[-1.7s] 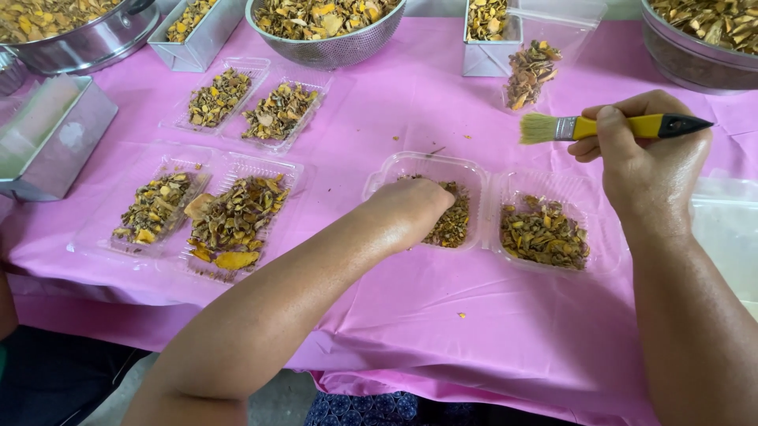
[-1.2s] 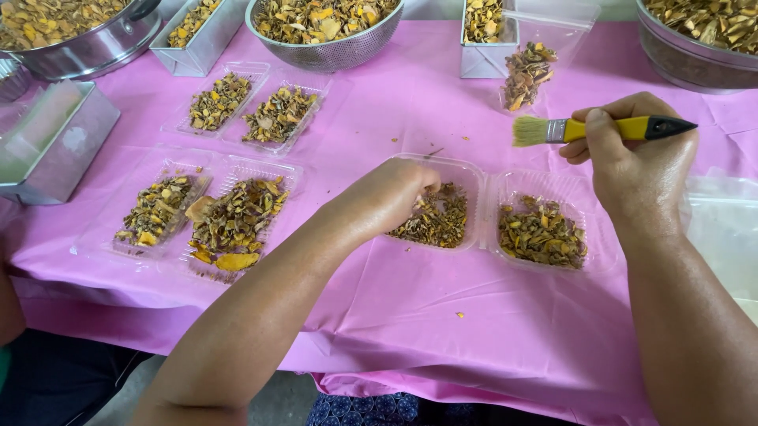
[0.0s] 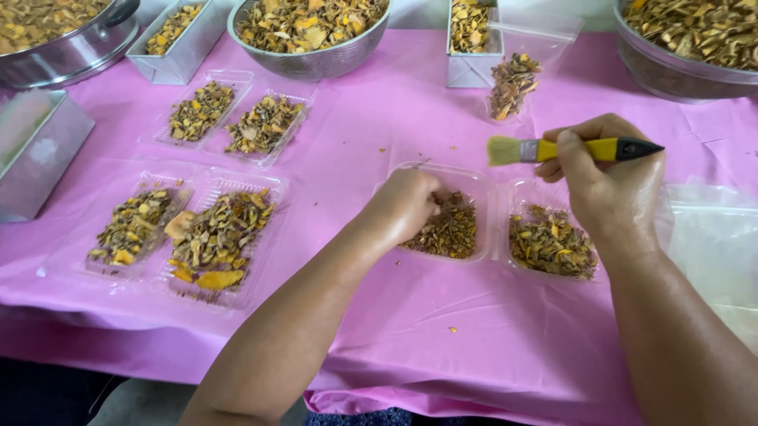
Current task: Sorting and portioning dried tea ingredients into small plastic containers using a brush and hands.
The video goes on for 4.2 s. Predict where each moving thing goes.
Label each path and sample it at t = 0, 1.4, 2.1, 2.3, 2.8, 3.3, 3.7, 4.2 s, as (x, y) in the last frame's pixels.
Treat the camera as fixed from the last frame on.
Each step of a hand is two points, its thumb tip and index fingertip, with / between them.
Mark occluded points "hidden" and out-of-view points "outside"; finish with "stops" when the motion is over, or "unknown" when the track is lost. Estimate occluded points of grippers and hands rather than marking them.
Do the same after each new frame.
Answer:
yellow-handled brush: (576, 150) (530, 184) (532, 176) (530, 184) (603, 138) (588, 142) stops
left hand: (433, 210)/(447, 204) (427, 189)/(425, 145) (431, 181)/(422, 151) (432, 181)/(427, 155) (519, 217)/(534, 216) (364, 321)/(356, 322) (351, 304)/(367, 308) (422, 236)/(423, 238)
right hand: (562, 130)/(563, 142) (517, 168)/(505, 167) (519, 159)/(515, 166) (515, 171)/(503, 175) (593, 123)/(587, 132) (580, 127)/(577, 139) stops

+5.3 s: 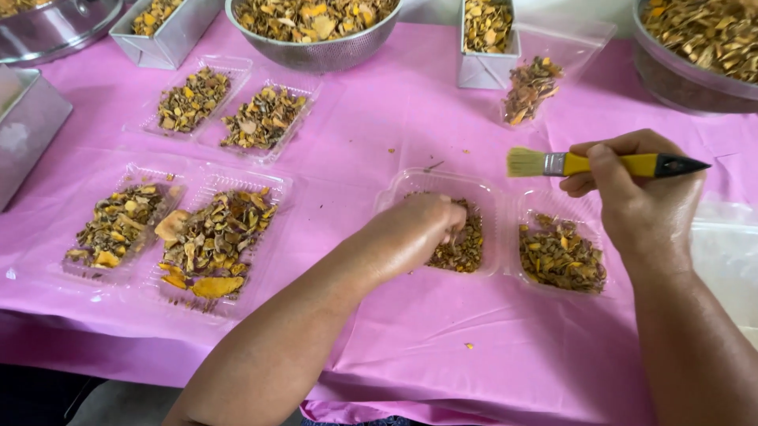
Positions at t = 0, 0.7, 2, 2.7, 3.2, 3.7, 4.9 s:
yellow-handled brush: (606, 164) (550, 194) (564, 191) (572, 198) (554, 196) (566, 186) (658, 146)
left hand: (419, 235)/(440, 247) (444, 209)/(451, 193) (441, 195)/(436, 160) (438, 213)/(461, 135) (440, 199)/(430, 122) (448, 185)/(416, 136) (518, 219)/(580, 213)
right hand: (594, 145)/(592, 158) (542, 179)/(536, 184) (552, 171)/(552, 186) (555, 180)/(541, 181) (541, 179)/(529, 189) (557, 168)/(548, 178) (652, 124)/(644, 135)

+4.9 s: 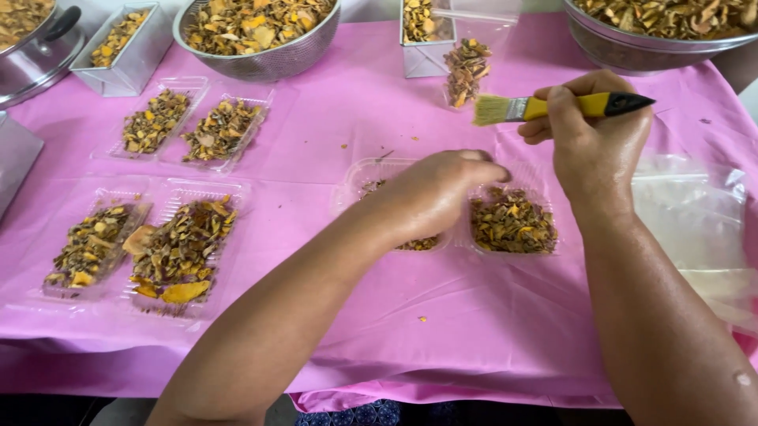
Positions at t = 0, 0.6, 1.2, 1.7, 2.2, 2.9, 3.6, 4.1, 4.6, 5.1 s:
yellow-handled brush: (564, 106) (549, 114) (497, 152) (504, 159) (497, 157) (485, 176) (570, 106) (573, 107) (552, 115) (517, 146)
left hand: (456, 192)/(511, 180) (412, 213)/(408, 220) (391, 201)/(403, 130) (392, 198)/(375, 115) (388, 193)/(366, 114) (389, 200)/(357, 104) (436, 184)/(445, 146) (427, 201)/(462, 206) (410, 224)/(413, 228) (408, 195)/(417, 192)
right hand: (556, 87)/(551, 99) (537, 97)/(538, 106) (487, 142)/(483, 147) (482, 148)/(478, 154) (479, 146)/(478, 151) (465, 166)/(458, 168) (563, 88)/(562, 97) (563, 86)/(559, 99) (540, 99)/(535, 109) (510, 133)/(504, 140)

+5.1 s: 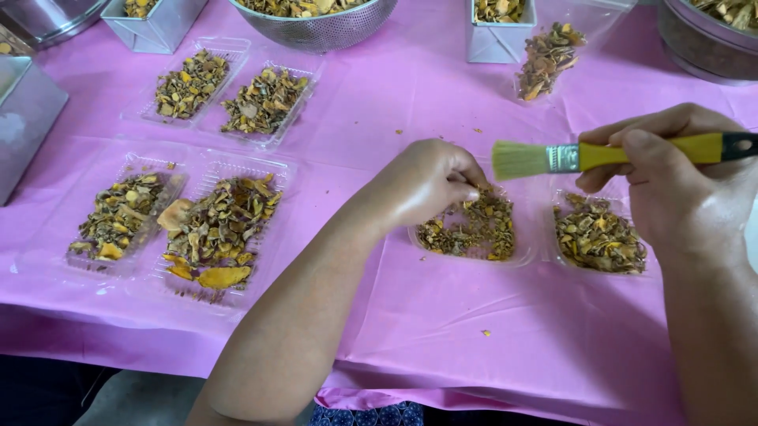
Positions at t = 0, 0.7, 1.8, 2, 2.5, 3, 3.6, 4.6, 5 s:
yellow-handled brush: (634, 153) (586, 183) (580, 189) (596, 170) (601, 171) (731, 108) (742, 104) (693, 119) (674, 124)
left hand: (476, 194)/(485, 191) (465, 178)/(470, 169) (469, 179)/(474, 171) (468, 182)/(469, 171) (471, 181)/(475, 176) (490, 168)/(492, 163) (565, 214)/(574, 227) (452, 189)/(471, 202) (450, 189)/(475, 194)
right hand: (628, 137)/(615, 144) (564, 168)/(563, 181) (558, 175)/(550, 187) (576, 156)/(575, 168) (577, 158)/(569, 167) (720, 90)/(721, 113) (738, 88)/(730, 98) (682, 97)/(666, 110) (673, 109)/(661, 121)

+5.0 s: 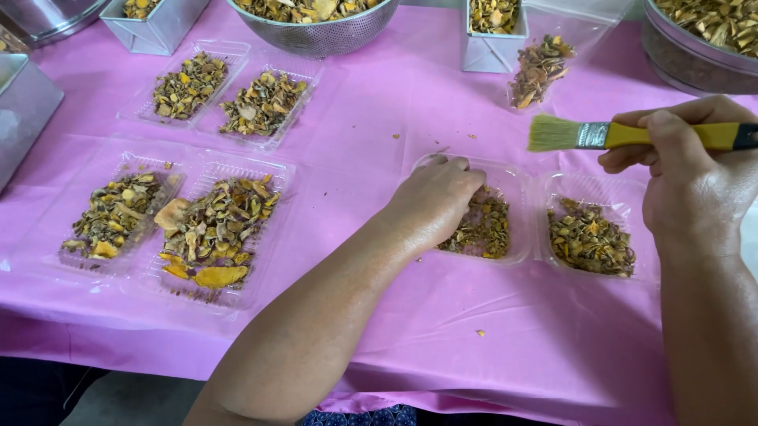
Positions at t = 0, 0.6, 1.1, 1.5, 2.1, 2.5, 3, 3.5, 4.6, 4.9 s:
yellow-handled brush: (657, 135) (659, 139) (652, 141) (633, 197) (611, 239) (593, 243) (593, 264) (626, 246) outside outside
left hand: (445, 194)/(469, 200) (468, 206)/(473, 213) (477, 198)/(470, 206) (459, 211)/(478, 205) (488, 205)/(493, 196) (487, 199)/(490, 187) (494, 214)/(496, 199) (473, 211)/(528, 142) (561, 187)/(614, 176) (557, 222)/(644, 212)
right hand: (656, 120)/(645, 131) (645, 119)/(640, 133) (640, 120)/(629, 134) (614, 184)/(612, 197) (613, 224)/(606, 234) (591, 231)/(579, 236) (586, 249)/(575, 247) (616, 230)/(602, 224) outside/(752, 148) outside

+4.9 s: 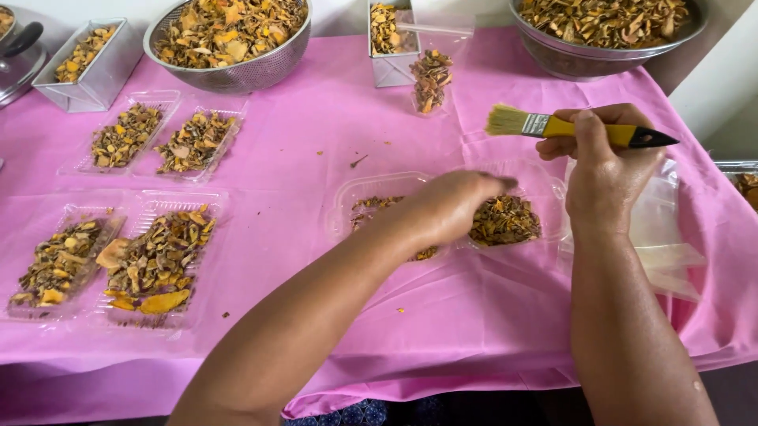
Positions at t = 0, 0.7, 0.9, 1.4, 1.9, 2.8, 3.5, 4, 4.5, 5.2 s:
yellow-handled brush: (582, 130) (567, 134) (564, 136) (556, 138) (556, 142) (466, 153) (427, 188) (453, 169) (452, 164) (440, 182)
left hand: (456, 205)/(522, 185) (358, 244)/(344, 235) (350, 232)/(347, 242) (328, 238)/(341, 241) (357, 214)/(343, 211) (344, 204)/(374, 176) (355, 199)/(351, 149) (359, 193)/(351, 148) (357, 211)/(356, 134) (351, 212)/(352, 120)
right hand: (583, 113)/(576, 121) (569, 123)/(568, 129) (563, 124)/(561, 132) (558, 127)/(551, 131) (552, 128)/(547, 140) (451, 141)/(450, 146) (413, 177)/(406, 184) (440, 155)/(432, 162) (436, 151)/(436, 156) (424, 169)/(418, 175)

